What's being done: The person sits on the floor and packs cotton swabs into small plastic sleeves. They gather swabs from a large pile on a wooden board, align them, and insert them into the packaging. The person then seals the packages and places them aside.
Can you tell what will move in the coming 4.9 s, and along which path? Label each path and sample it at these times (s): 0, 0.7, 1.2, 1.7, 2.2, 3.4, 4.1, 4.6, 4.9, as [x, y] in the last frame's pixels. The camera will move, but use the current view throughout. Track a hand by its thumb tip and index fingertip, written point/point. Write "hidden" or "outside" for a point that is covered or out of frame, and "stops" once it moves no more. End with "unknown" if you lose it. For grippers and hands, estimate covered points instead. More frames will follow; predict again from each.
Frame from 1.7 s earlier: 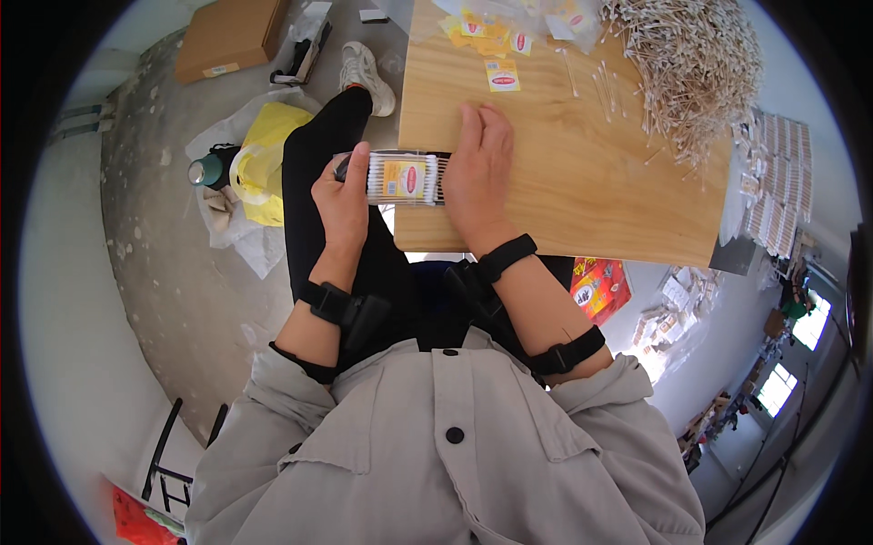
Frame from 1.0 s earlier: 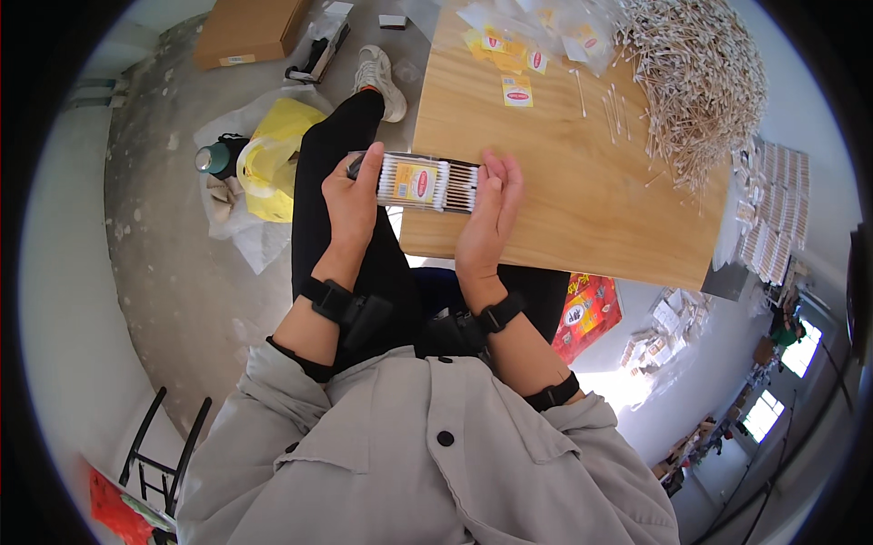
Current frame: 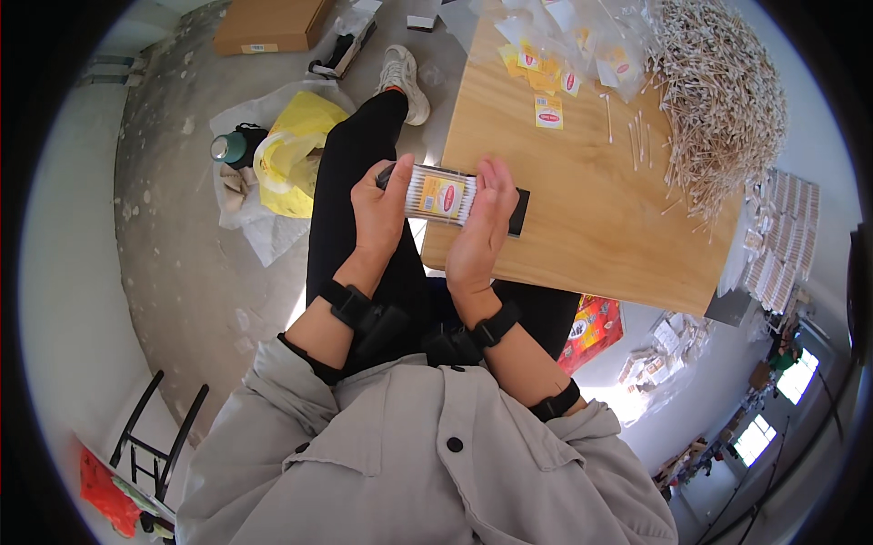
row of cotton swabs: [640, 140] [640, 140] [635, 137] [602, 146] [599, 205] [598, 209] stops
left hand: [409, 158]/[411, 182] [391, 160]/[401, 173] [464, 203]/[475, 183] [550, 254]/[563, 234] [569, 248]/[587, 193] [575, 261]/[588, 200] stops
right hand: [490, 190]/[494, 159] [473, 186]/[493, 160] [624, 138]/[651, 138] [594, 162]/[602, 143] [596, 225]/[609, 211] [692, 218]/[694, 199] [615, 194]/[619, 188] [654, 178]/[658, 175] [621, 181]/[628, 181]

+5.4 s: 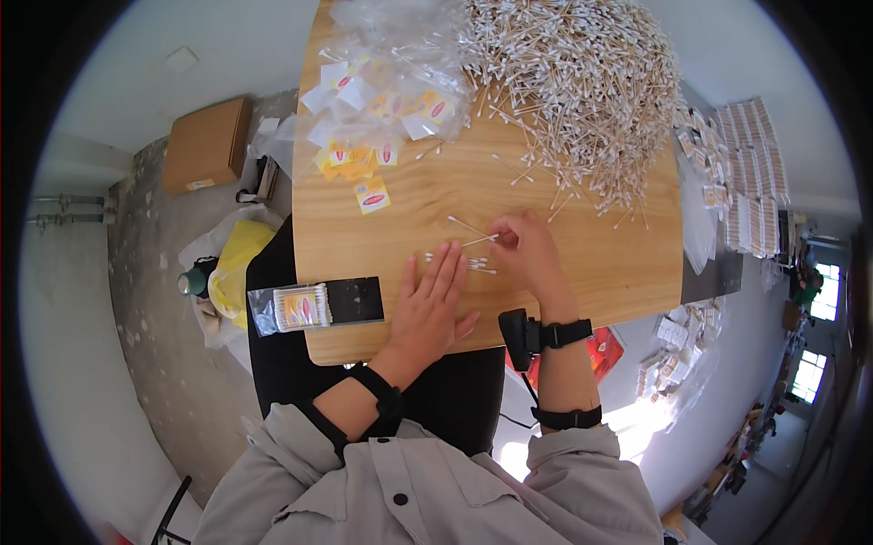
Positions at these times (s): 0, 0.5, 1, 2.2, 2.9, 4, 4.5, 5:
row of cotton swabs: [467, 263] [466, 259] [468, 260] [467, 255] [467, 253] [460, 282] stops
left hand: [475, 313]/[462, 255] [475, 312]/[462, 255] [474, 312]/[461, 255] [475, 316]/[461, 256] [473, 311]/[456, 250] [464, 323]/[452, 264] [461, 322]/[449, 263] [462, 319]/[469, 238]
right hand: [494, 242]/[495, 232] [481, 246]/[483, 234] [520, 176]/[530, 174] [515, 177]/[520, 176] [510, 212]/[518, 202] [556, 212]/[560, 201] [501, 239]/[505, 231] [542, 267]/[524, 243]

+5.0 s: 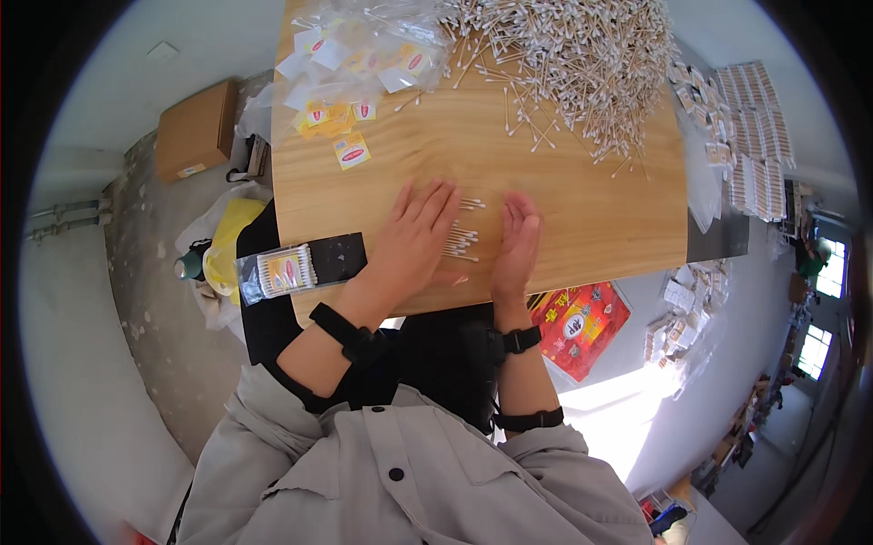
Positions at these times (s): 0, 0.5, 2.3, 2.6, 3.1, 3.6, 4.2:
row of cotton swabs: [454, 234] [440, 231] [433, 239] [434, 239] [425, 240] [416, 240] [370, 250]
single cotton swab: hidden hidden [424, 216] [428, 209] [490, 153] stops
single cotton swab: hidden hidden hidden [435, 215] [439, 207] [487, 170] [487, 170]
left hand: [456, 274]/[458, 187] [444, 272]/[414, 201] [449, 292]/[419, 219] [451, 291]/[418, 219] unknown
right hand: [538, 216]/[519, 193] [507, 217]/[492, 185] [452, 207]/[456, 197] [456, 201]/[461, 194] [460, 201]/[465, 193] [446, 211]/[443, 191] [399, 224]/[382, 199]

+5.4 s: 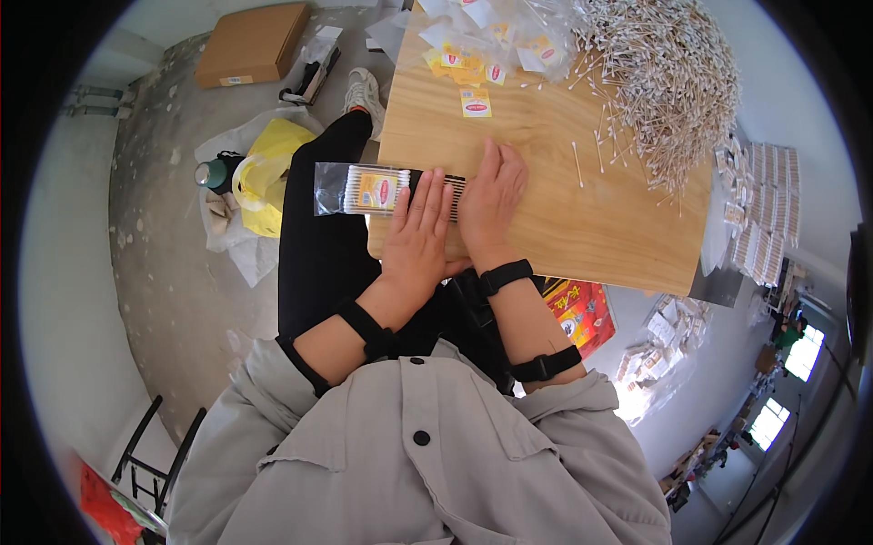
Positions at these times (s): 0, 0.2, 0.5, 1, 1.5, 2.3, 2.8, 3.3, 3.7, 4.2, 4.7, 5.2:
row of cotton swabs: [449, 199] [449, 198] [445, 197] [438, 196] [441, 196] [430, 195] [429, 196] [420, 195] [413, 194] [421, 196] [419, 194] [404, 193]
left hand: [466, 262]/[446, 184] [462, 262]/[445, 186] [452, 255]/[444, 181] [373, 189]/[360, 147] [450, 261]/[445, 190] [333, 158]/[344, 172] [342, 162]/[357, 173] [343, 160]/[356, 174] [344, 160]/[354, 174] [344, 160]/[352, 175] [349, 159]/[357, 180] [350, 162]/[358, 182]
right hand: [481, 166]/[493, 140] [479, 168]/[493, 143] [474, 165]/[485, 139] [476, 166]/[485, 142] [473, 162]/[485, 139] [469, 164]/[478, 138] [469, 163]/[475, 138] unknown

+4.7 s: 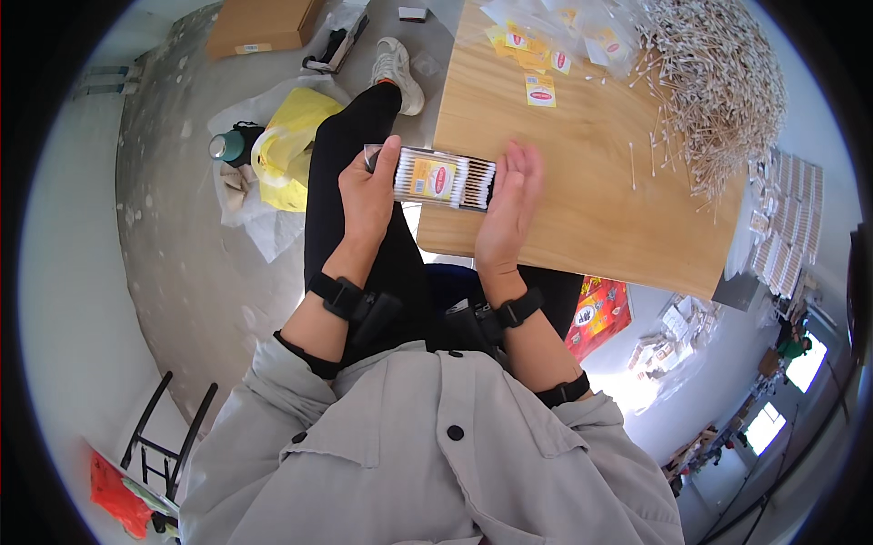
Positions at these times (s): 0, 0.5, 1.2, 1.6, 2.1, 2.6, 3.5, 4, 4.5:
clear plastic sleeve with yellow label: [428, 177] [427, 179] [427, 178] [428, 178] [428, 178] [426, 177] [411, 172] [389, 174] [306, 188]
left hand: [394, 138]/[401, 162] [396, 142]/[403, 164] [389, 138]/[404, 153] [397, 142]/[400, 168] [400, 143]/[395, 170] [418, 182]/[412, 174] [409, 168]/[403, 160] [406, 171]/[409, 165] [323, 178]/[328, 153]
right hand: [522, 172]/[526, 143] [496, 161]/[490, 133] [490, 158]/[483, 129] [487, 150]/[483, 121] [480, 148]/[474, 116] [500, 150]/[478, 123] [460, 145]/[453, 113] [407, 149]/[413, 111] [363, 190]/[346, 162]

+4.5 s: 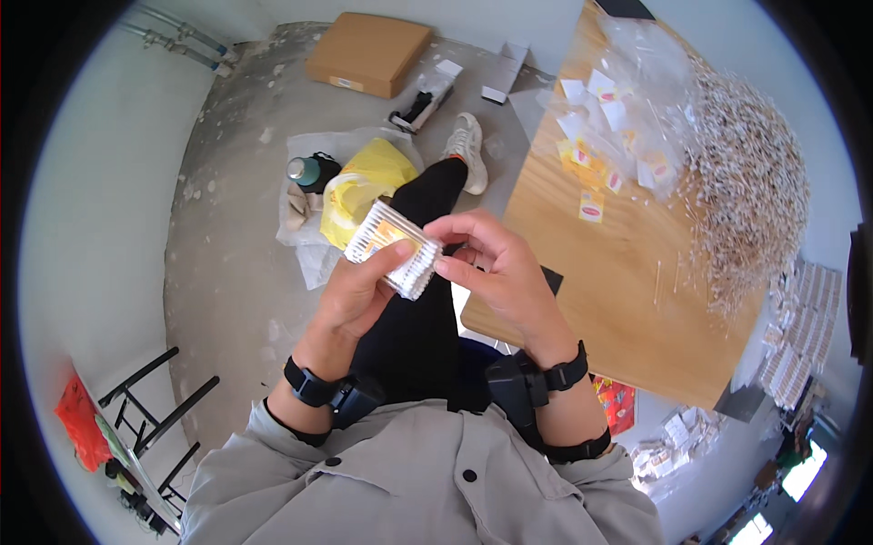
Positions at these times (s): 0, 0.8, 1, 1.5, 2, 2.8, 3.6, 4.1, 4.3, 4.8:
clear plastic sleeve with yellow label: [393, 249] [492, 269] [497, 261] [496, 252] [574, 295] [574, 302] [564, 301] [559, 301] [558, 298] [556, 289]
left hand: [406, 243]/[412, 221] [498, 258]/[509, 244] [500, 250]/[512, 237] [493, 238]/[502, 219] [556, 306]/[576, 271] [553, 298]/[557, 291] [562, 296]/[558, 288] [556, 285]/[556, 292] [554, 284]/[556, 283] [547, 298]/[553, 278]
right hand: [438, 266]/[430, 238] [543, 304]/[552, 291] [513, 308]/[515, 307] [526, 294]/[542, 279] [598, 305]/[600, 297] [589, 308]/[593, 303] [574, 302]/[572, 297] [583, 290]/[566, 286] [588, 288]/[566, 286] [590, 284]/[566, 284]

